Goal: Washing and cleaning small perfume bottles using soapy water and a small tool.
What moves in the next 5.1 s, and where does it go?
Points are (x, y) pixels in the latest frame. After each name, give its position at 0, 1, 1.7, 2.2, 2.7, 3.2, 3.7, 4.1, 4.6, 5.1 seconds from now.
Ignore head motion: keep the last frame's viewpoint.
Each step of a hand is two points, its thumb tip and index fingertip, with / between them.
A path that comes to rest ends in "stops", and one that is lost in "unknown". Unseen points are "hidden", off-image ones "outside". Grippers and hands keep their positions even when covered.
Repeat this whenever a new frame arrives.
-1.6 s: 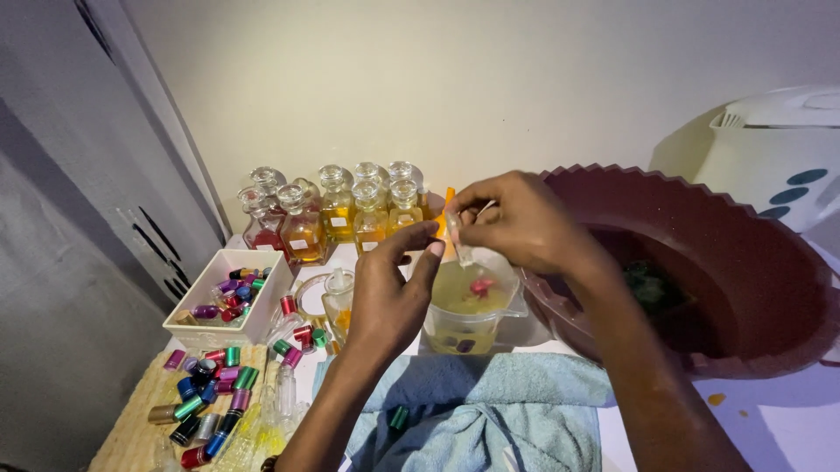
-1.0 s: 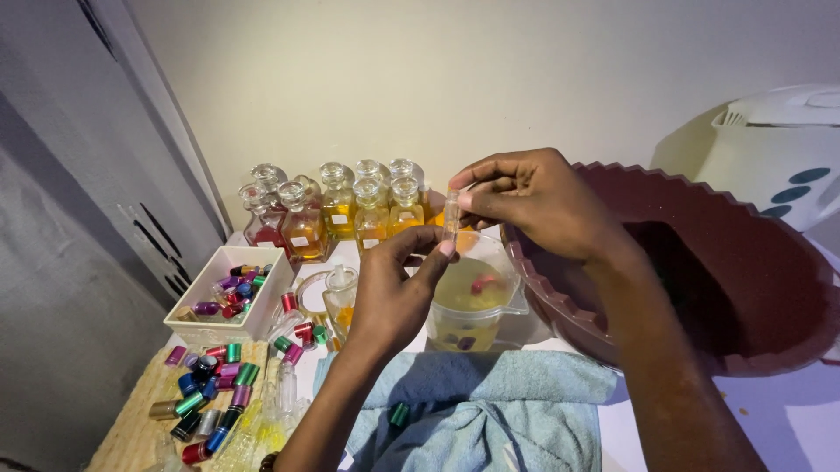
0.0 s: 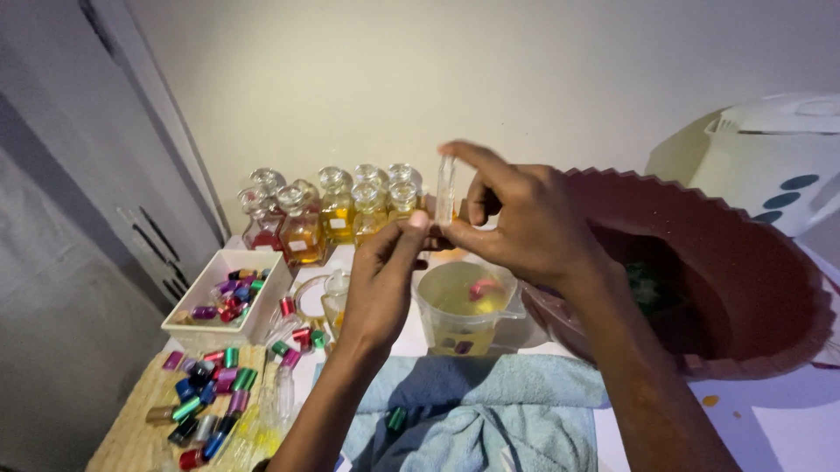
small clear glass perfume vial: (446, 189) (476, 255) (489, 206) (473, 244) (557, 103) (471, 212) (489, 175) (462, 256) (498, 123) (479, 159)
left hand: (424, 214)/(445, 227) (401, 200)/(415, 235) (472, 343)/(398, 268) (467, 370)/(407, 283) (464, 377)/(407, 288) (460, 372)/(407, 287) (471, 340)/(425, 280) (490, 356)/(434, 279) (486, 356)/(432, 278) (483, 351)/(428, 275)
right hand: (452, 231)/(441, 160) (478, 269)/(459, 226) (507, 205)/(535, 235) (493, 244)/(460, 224) (591, 134)/(590, 167) (480, 226)/(458, 173) (517, 197)/(550, 223) (483, 259)/(452, 238) (469, 208)/(494, 187) (476, 264)/(442, 249)

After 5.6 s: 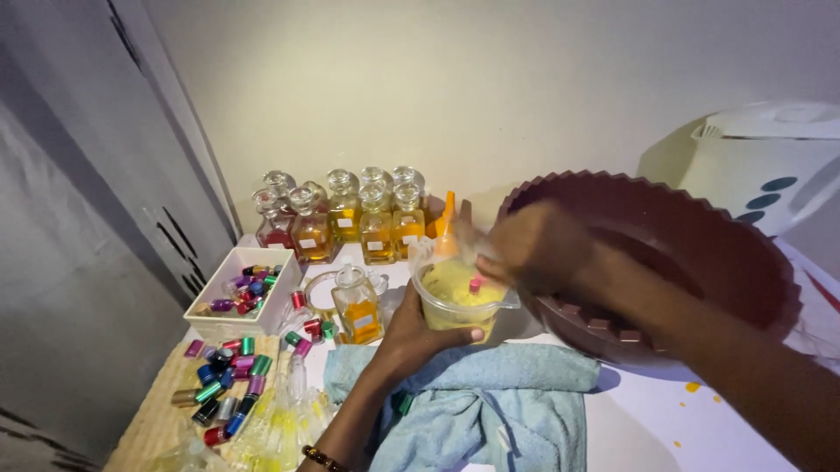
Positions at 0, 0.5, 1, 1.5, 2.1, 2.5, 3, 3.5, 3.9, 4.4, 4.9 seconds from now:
small clear glass perfume vial: (466, 245) (533, 112) (467, 249) (550, 92) (507, 146) (545, 152) (497, 180) (459, 203) (470, 181) (486, 177) (498, 173)
right hand: (464, 263)/(491, 253) (513, 144)/(549, 66) (475, 265)/(505, 264) (522, 119)/(555, 70) (484, 227)/(506, 205) (529, 172)/(564, 175) (509, 203)/(532, 199) (509, 137)/(528, 111) (468, 218)/(473, 148) (486, 211)/(487, 139) (496, 203)/(505, 133)

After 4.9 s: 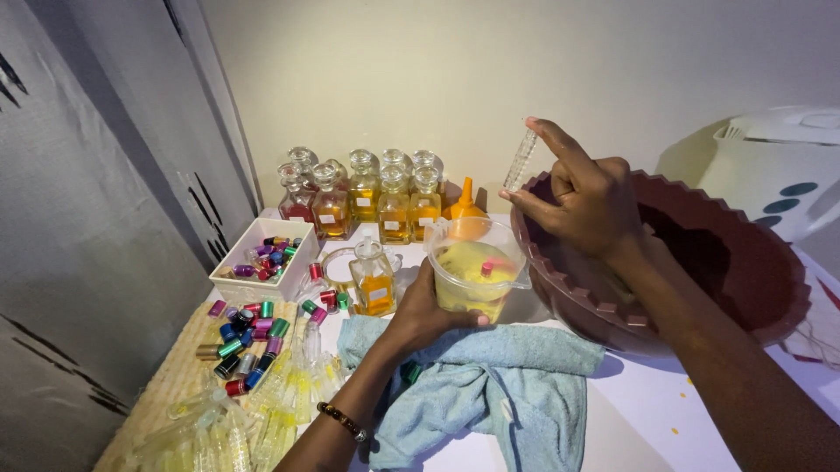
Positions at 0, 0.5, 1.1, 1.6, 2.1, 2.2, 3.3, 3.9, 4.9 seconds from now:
small clear glass perfume vial: (520, 160) (532, 143) (538, 136) (515, 212) (581, 115) (522, 183) (507, 170) (490, 214) (521, 199)
right hand: (515, 190)/(530, 120) (532, 176)/(543, 105) (531, 173)/(549, 99) (520, 227)/(532, 211) (554, 143)/(598, 82) (523, 208)/(551, 186) (517, 192)/(518, 137) (505, 249)/(526, 234) (521, 229)/(514, 167)

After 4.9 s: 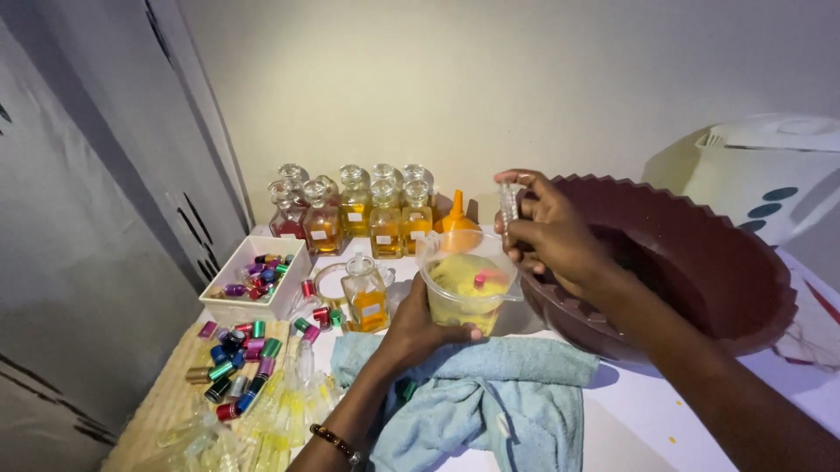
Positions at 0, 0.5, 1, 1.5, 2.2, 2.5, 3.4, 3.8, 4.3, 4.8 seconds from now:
small clear glass perfume vial: (509, 210) (457, 241) (473, 243) (450, 279) (451, 277) (447, 252) (464, 190) (463, 180) (500, 141) (485, 152)
right hand: (510, 239)/(501, 178) (491, 238)/(467, 255) (474, 254)/(451, 243) (465, 279)/(465, 289) (464, 279)/(468, 286) (449, 262)/(441, 247) (461, 225)/(453, 156) (454, 211)/(458, 148) (476, 160)/(514, 117) (476, 188)/(487, 179)

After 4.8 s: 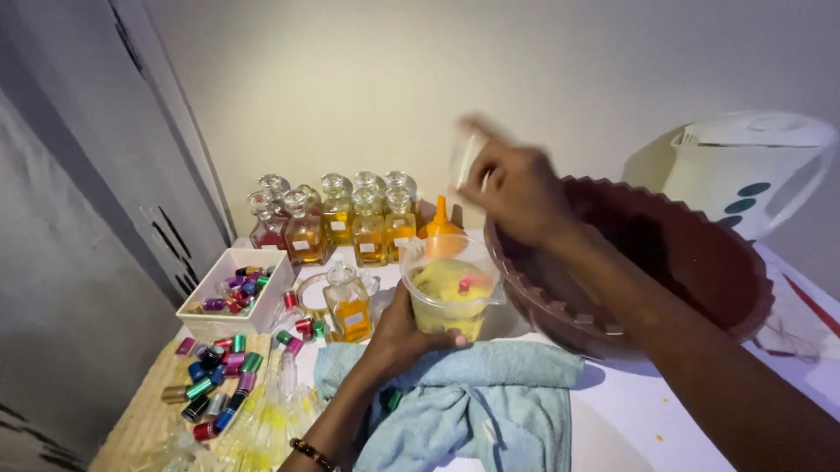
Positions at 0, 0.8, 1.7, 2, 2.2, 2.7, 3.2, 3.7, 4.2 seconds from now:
small clear glass perfume vial: (465, 160) (450, 260) (452, 247) (455, 266) (470, 205) (470, 229) (471, 259) (508, 162) (457, 268)
right hand: (457, 195)/(467, 186) (467, 266)/(477, 266) (464, 269)/(444, 225) (478, 266)/(439, 239) (479, 278)/(442, 258) (481, 257)/(447, 213) (483, 262)/(486, 254) (509, 197)/(543, 207) (477, 265)/(435, 252)

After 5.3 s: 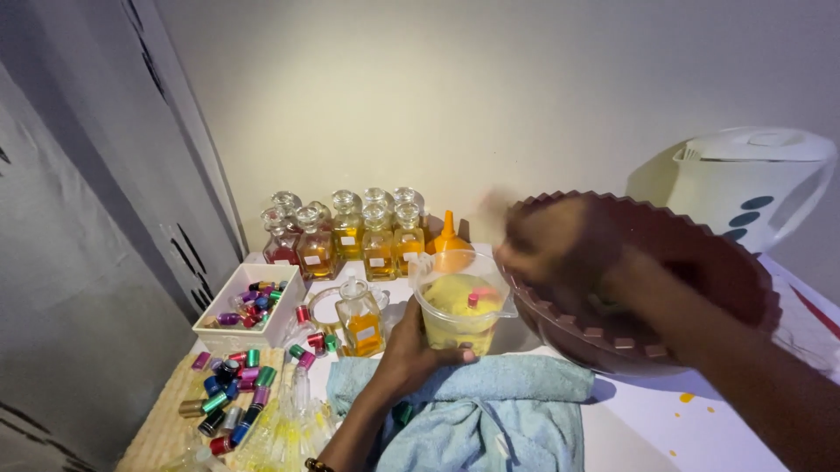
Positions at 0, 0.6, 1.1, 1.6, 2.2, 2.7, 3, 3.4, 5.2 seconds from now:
small clear glass perfume vial: (491, 229) (476, 280) (468, 269) (478, 285) (536, 243) (569, 282) hidden hidden hidden
left hand: (474, 356)/(436, 290) (476, 357)/(438, 290) (473, 355)/(437, 289) (476, 359)/(434, 288) (475, 360)/(431, 290) (475, 360)/(432, 290) (475, 357)/(431, 285) (480, 361)/(415, 270) outside
right hand: (500, 239)/(537, 252) (487, 303)/(449, 256) (496, 258)/(458, 259) (491, 268)/(472, 278) (541, 256)/(539, 239) (571, 301)/(578, 289) (544, 249)/(555, 255) (452, 321)/(460, 323) (428, 381)/(445, 405)

